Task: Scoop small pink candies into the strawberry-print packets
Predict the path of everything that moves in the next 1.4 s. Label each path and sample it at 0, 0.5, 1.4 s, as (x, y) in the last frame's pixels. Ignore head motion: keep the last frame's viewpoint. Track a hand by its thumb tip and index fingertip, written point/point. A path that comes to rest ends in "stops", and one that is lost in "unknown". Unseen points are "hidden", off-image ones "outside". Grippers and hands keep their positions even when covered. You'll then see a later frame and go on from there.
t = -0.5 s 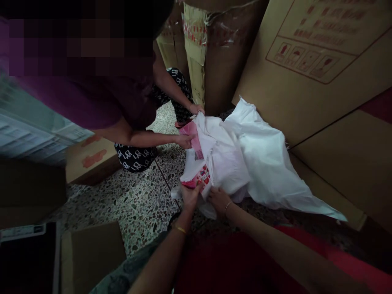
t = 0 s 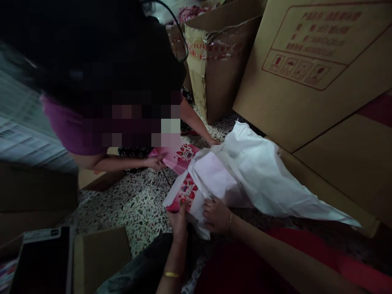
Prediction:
white woven sack: (251, 176) (251, 170) (231, 173)
stack of flat strawberry-print packets: (184, 194) (158, 201) (139, 195)
left hand: (188, 199)/(176, 198) (156, 209)/(139, 216) (137, 187)/(120, 199)
right hand: (205, 224)/(206, 217) (201, 190)/(205, 186) (184, 208)/(186, 209)

